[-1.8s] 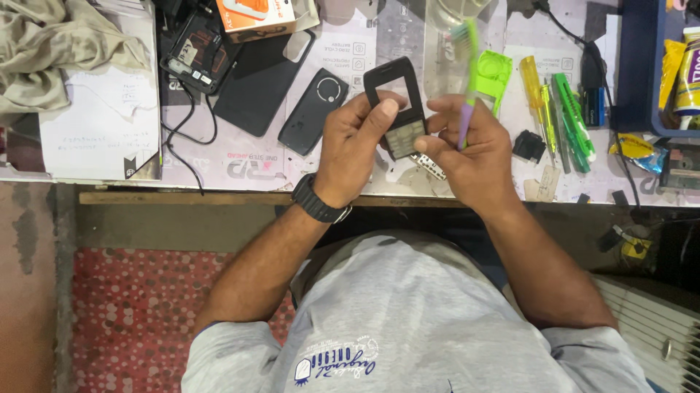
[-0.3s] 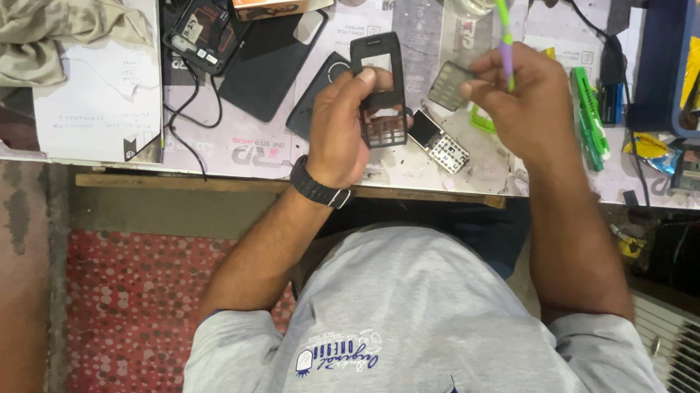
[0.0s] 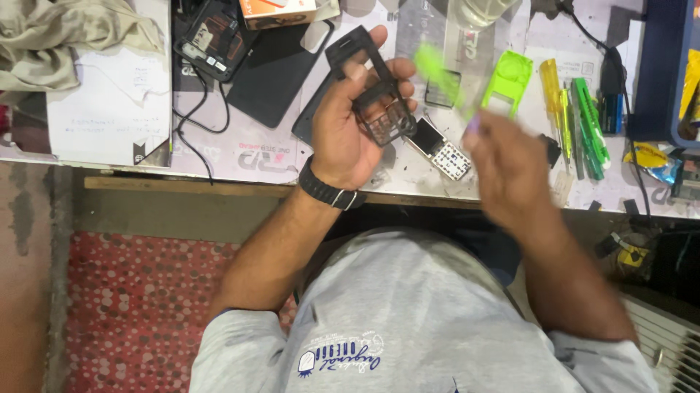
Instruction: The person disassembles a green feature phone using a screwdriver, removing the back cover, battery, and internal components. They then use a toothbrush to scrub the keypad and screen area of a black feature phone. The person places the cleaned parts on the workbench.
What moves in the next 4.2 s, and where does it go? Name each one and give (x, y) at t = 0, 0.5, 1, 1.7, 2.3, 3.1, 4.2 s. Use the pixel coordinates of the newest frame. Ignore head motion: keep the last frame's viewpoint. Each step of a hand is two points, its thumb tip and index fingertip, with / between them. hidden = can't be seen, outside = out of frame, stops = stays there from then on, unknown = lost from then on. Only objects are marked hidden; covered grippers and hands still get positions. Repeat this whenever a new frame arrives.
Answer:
green and purple toothbrush: (465, 112) (420, 168) (441, 141) (422, 168) (445, 133) (434, 148) (421, 153)
black phone front housing: (370, 85) (369, 76) (359, 75) (372, 74) (367, 80) (373, 77) (378, 76)
left hand: (353, 66)/(384, 37) (319, 56)/(390, 44) (300, 46)/(378, 47) (314, 54)/(393, 54) (310, 52)/(389, 49) (317, 40)/(389, 50) (324, 44)/(395, 62)
right hand: (471, 129)/(470, 112) (446, 175)/(439, 148) (448, 175)/(441, 147) (452, 171)/(442, 143) (443, 170)/(438, 143) (446, 177)/(444, 150) (434, 166)/(430, 151)

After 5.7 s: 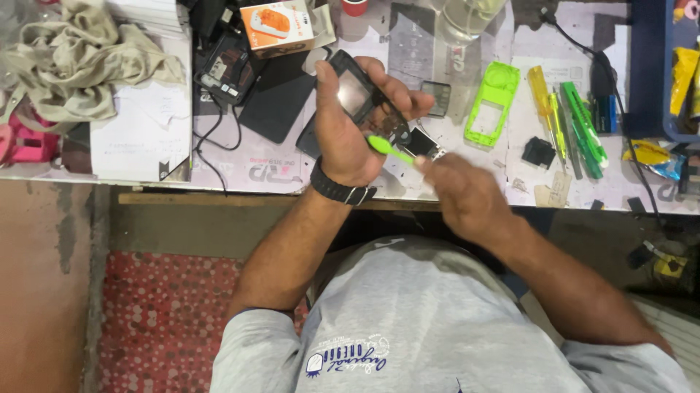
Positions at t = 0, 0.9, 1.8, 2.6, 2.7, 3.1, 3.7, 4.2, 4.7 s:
green and purple toothbrush: (416, 162) (440, 150) (418, 169) (449, 161) (481, 120) (466, 146) (469, 145) (456, 139) (479, 136)
black phone front housing: (366, 102) (363, 99) (365, 97) (399, 145) (399, 147) (400, 150) (403, 154) (416, 154) (406, 156)
left hand: (311, 68)/(377, 80) (314, 64)/(382, 76) (317, 55)/(386, 76) (378, 84)/(439, 127) (383, 86)/(443, 130) (391, 91)/(448, 131) (390, 93)/(453, 132) (395, 91)/(459, 134) (394, 96)/(459, 139)
right hand: (443, 168)/(430, 154) (452, 170)/(446, 147) (426, 189)/(422, 166) (498, 157)/(475, 147) (506, 154)/(478, 145) (498, 173)/(469, 157) (505, 148)/(483, 140) (485, 156)/(466, 138) (492, 152)/(483, 133)

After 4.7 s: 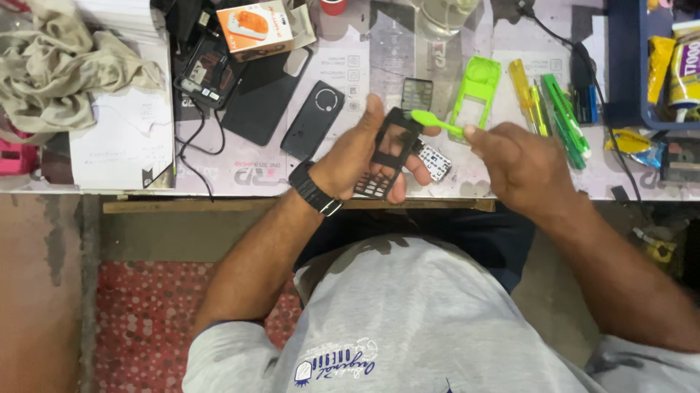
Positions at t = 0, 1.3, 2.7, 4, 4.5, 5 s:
green and purple toothbrush: (460, 131) (424, 171) (407, 175) (411, 136) (428, 118) (434, 134)
black phone front housing: (389, 154) (399, 147) (370, 105) (385, 117) (391, 124) (385, 120)
left hand: (373, 95)/(441, 134) (365, 87)/(445, 124) (325, 75)/(395, 87) (336, 95)/(412, 98) (349, 98)/(420, 106) (349, 89)/(412, 106)
right hand: (474, 146)/(464, 128) (455, 177)/(436, 166) (434, 180)/(425, 158) (433, 154)/(424, 127) (434, 143)/(426, 118) (453, 153)/(445, 127)

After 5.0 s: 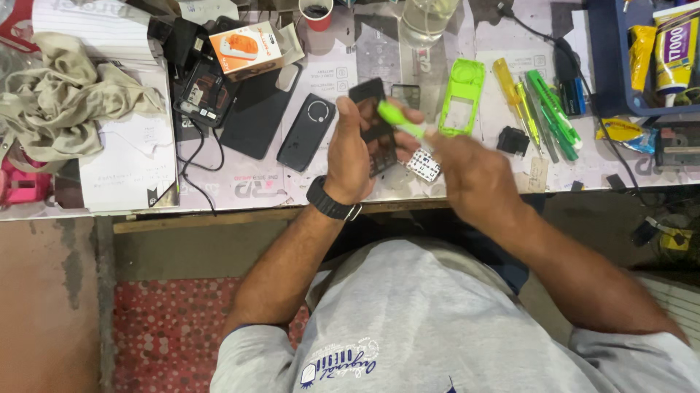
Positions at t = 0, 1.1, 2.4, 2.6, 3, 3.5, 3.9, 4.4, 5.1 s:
green and purple toothbrush: (423, 136) (425, 145) (408, 78) (437, 68) (438, 87) (404, 142) (410, 133) (402, 137) (435, 99)
black phone front housing: (374, 127) (356, 110) (354, 146) (353, 137) hidden hidden hidden hidden hidden
rubber phone keypad: (406, 96) (406, 96) (406, 98) (412, 104) (369, 120) (367, 116) (361, 122) (370, 122) (382, 123)
left hand: (336, 100)/(400, 111) (308, 99)/(379, 96) (361, 137)/(340, 108) (376, 135)/(350, 97) (330, 79)/(388, 83) (311, 84)/(384, 82) (304, 82)/(367, 82) (336, 91)/(372, 82) (362, 103)/(394, 83)
right hand: (443, 153)/(433, 129) (436, 173)/(421, 155) (416, 110)/(409, 73) (422, 108)/(422, 79) (421, 118)/(425, 71) (407, 155)/(407, 124) (412, 159)/(405, 135) (391, 146)/(398, 117) (414, 127)/(412, 115)

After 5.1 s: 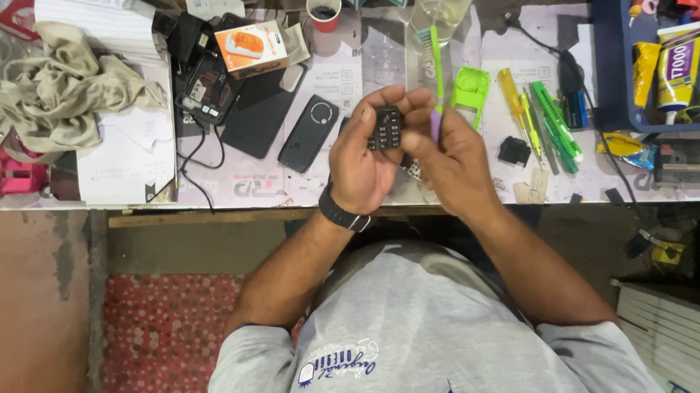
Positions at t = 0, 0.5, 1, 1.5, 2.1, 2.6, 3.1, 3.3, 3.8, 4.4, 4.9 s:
green and purple toothbrush: (439, 107) (410, 178) (399, 172) (404, 167) (397, 174) (394, 173) (404, 156) (406, 164) (407, 169) (401, 175) (392, 171)
rubber phone keypad: (385, 129) (371, 123) (376, 120) (389, 122) (373, 125) (367, 121) (367, 124) (366, 121) (364, 122) (372, 125) (377, 124)
left hand: (366, 108)/(398, 89) (344, 108)/(379, 105) (338, 105)/(378, 112) (344, 107)/(386, 106) (326, 105)/(381, 117) (324, 106)/(379, 110) (327, 104)/(382, 107) (325, 106)/(381, 108) (326, 107)/(381, 111) (334, 114)/(389, 113) (328, 112)/(393, 106)
right hand: (416, 134)/(415, 122) (425, 197)/(412, 158) (408, 194)/(405, 155) (411, 196)/(406, 156) (414, 199)/(403, 167) (404, 193)/(399, 163) (412, 187)/(407, 155) (409, 190)/(404, 159) (413, 187)/(410, 157) (413, 194)/(407, 163) (411, 190)/(403, 159)

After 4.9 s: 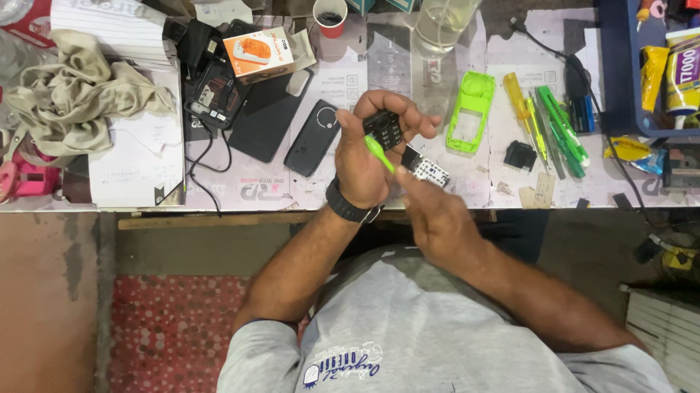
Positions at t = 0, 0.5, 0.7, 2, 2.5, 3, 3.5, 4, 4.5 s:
green and purple toothbrush: (397, 176) (403, 171) (426, 156) (412, 170) (416, 172) (431, 171) (420, 159) (417, 165) (404, 175)
rubber phone keypad: (383, 130) (384, 129) (376, 129) (365, 121) (370, 125) (363, 127) (382, 132) (383, 134) (385, 138)
left hand: (334, 117)/(398, 111) (330, 113)/(398, 117) (329, 108)/(391, 111) (322, 95)/(377, 108) (324, 96)/(379, 101) (307, 105)/(372, 107) (331, 105)/(393, 109) (329, 115)/(409, 118) (331, 122)/(421, 115)
right hand: (416, 194)/(408, 164) (426, 190)/(415, 158) (435, 188)/(424, 154) (420, 188)/(418, 156) (422, 193)/(419, 160) (437, 198)/(435, 165) (423, 188)/(421, 157) (425, 193)/(420, 163) (421, 196)/(416, 169)

